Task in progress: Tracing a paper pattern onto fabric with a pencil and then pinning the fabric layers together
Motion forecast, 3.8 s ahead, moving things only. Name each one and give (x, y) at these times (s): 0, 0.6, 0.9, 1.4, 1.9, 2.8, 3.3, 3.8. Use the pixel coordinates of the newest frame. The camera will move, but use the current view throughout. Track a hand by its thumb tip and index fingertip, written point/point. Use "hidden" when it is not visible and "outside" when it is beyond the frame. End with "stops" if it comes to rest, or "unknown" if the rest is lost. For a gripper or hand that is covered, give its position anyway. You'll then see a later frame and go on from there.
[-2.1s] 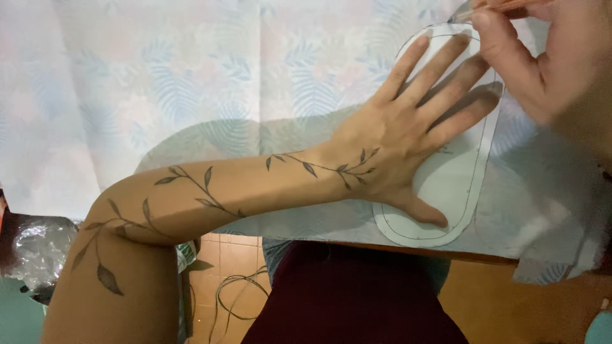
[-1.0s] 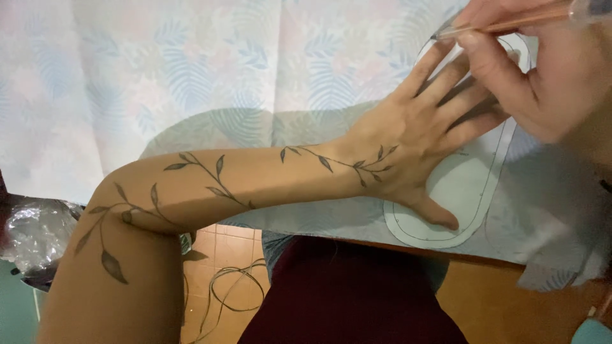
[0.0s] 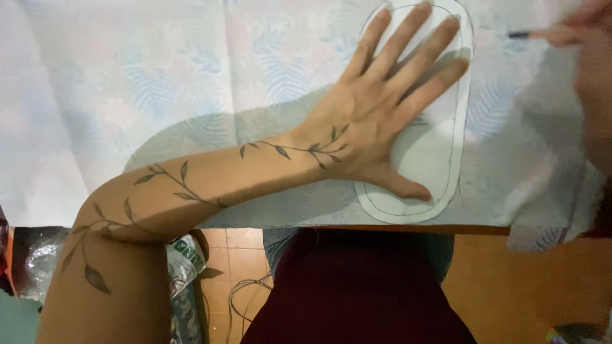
orange pen with clear cap: (564, 34) (557, 21) (559, 24) (558, 34) (545, 54) (556, 211) (543, 236) (528, 251)
left hand: (431, 208)/(469, 55) (430, 203)/(473, 55) (428, 203)/(472, 65) (430, 203)/(474, 64) (433, 205)/(475, 64) (426, 204)/(469, 65) (427, 207)/(463, 73) (431, 208)/(458, 77)
right hand: (567, 35)/(565, 32) (524, 24)/(517, 28) (527, 28)/(519, 31) (525, 37)/(515, 44) (540, 63)/(533, 72) (496, 196)/(501, 203) (486, 219)/(487, 228) (469, 236)/(467, 239)

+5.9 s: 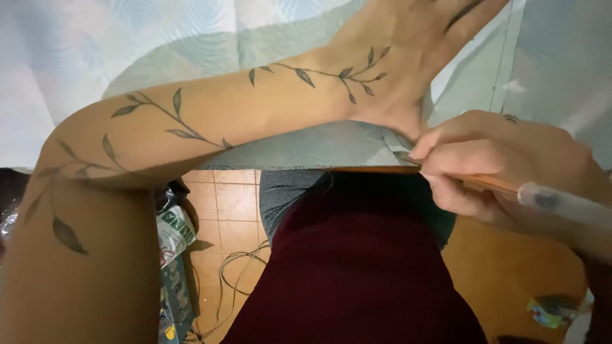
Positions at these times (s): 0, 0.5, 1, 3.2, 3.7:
orange pen with clear cap: (512, 188) (525, 201) (541, 201) (492, 82) (472, 91)
right hand: (448, 170)/(445, 192) (457, 191)/(442, 180) (472, 201)/(466, 182) (455, 115)/(469, 123) (341, 84)/(323, 51)

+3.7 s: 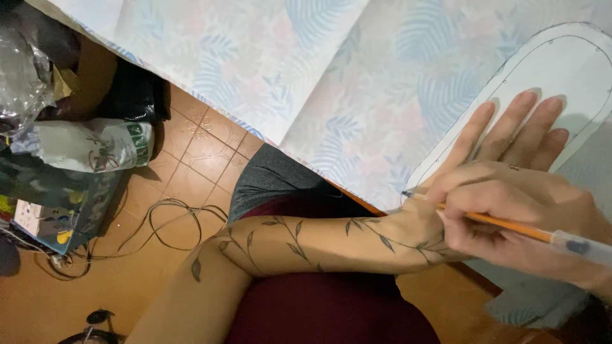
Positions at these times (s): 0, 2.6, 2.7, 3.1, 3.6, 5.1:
orange pen with clear cap: (521, 227) hidden hidden hidden hidden (551, 100)
white oval paper pattern: (516, 129) (532, 123) (507, 109) (439, 86) (458, 93) (440, 99)
left hand: (449, 191)/(476, 108) (549, 227)/(575, 134) (529, 215)/(550, 119) (436, 148)/(471, 81) (453, 150)/(488, 104) (442, 158)/(473, 104)

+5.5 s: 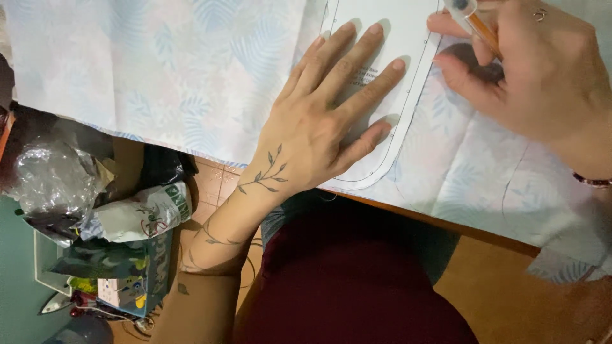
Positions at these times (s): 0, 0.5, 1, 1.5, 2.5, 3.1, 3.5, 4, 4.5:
orange pen with clear cap: (478, 27) (492, 26) (484, 25) (472, 28) (429, 38) (588, 1) outside outside outside
left hand: (393, 122)/(402, 63) (395, 122)/(403, 62) (397, 125)/(406, 63) (401, 128)/(407, 63) (409, 71)/(427, 6) (412, 66)/outside (412, 65)/outside stops
right hand: (440, 47)/(490, 42) (480, 34)/outside (455, 41)/(478, 13) (410, 96)/(457, 12) (397, 144)/(446, 40) outside outside outside outside/(504, 7)

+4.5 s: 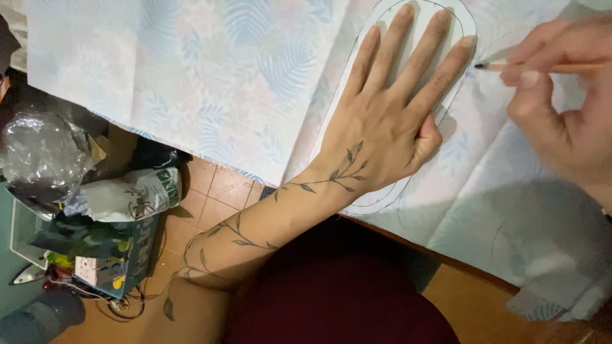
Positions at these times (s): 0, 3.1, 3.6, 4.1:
orange pen with clear cap: (559, 68) hidden hidden (398, 14)
left hand: (428, 115)/(470, 40) (426, 114)/(457, 43) (425, 115)/(452, 55) (426, 120)/(435, 72)

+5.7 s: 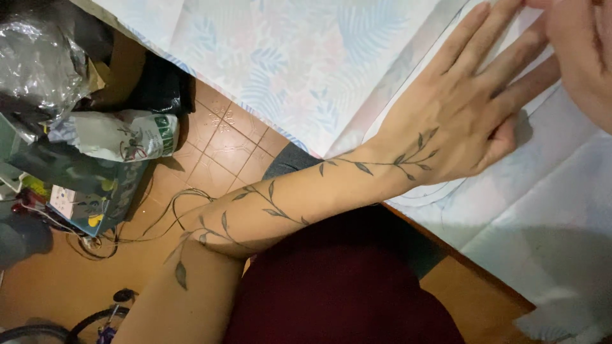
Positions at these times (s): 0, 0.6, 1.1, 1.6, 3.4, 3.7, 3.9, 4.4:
orange pen with clear cap: hidden hidden (471, 69) (475, 96) (584, 90) (597, 157) (605, 202) (552, 215)
left hand: (521, 121)/(566, 57) (489, 193)/(504, 113) (493, 246)/(493, 123) (483, 249)/(472, 138) (463, 207)/(508, 141) (441, 143)/(470, 158) (440, 144)/(475, 168) (446, 157)/(470, 170)

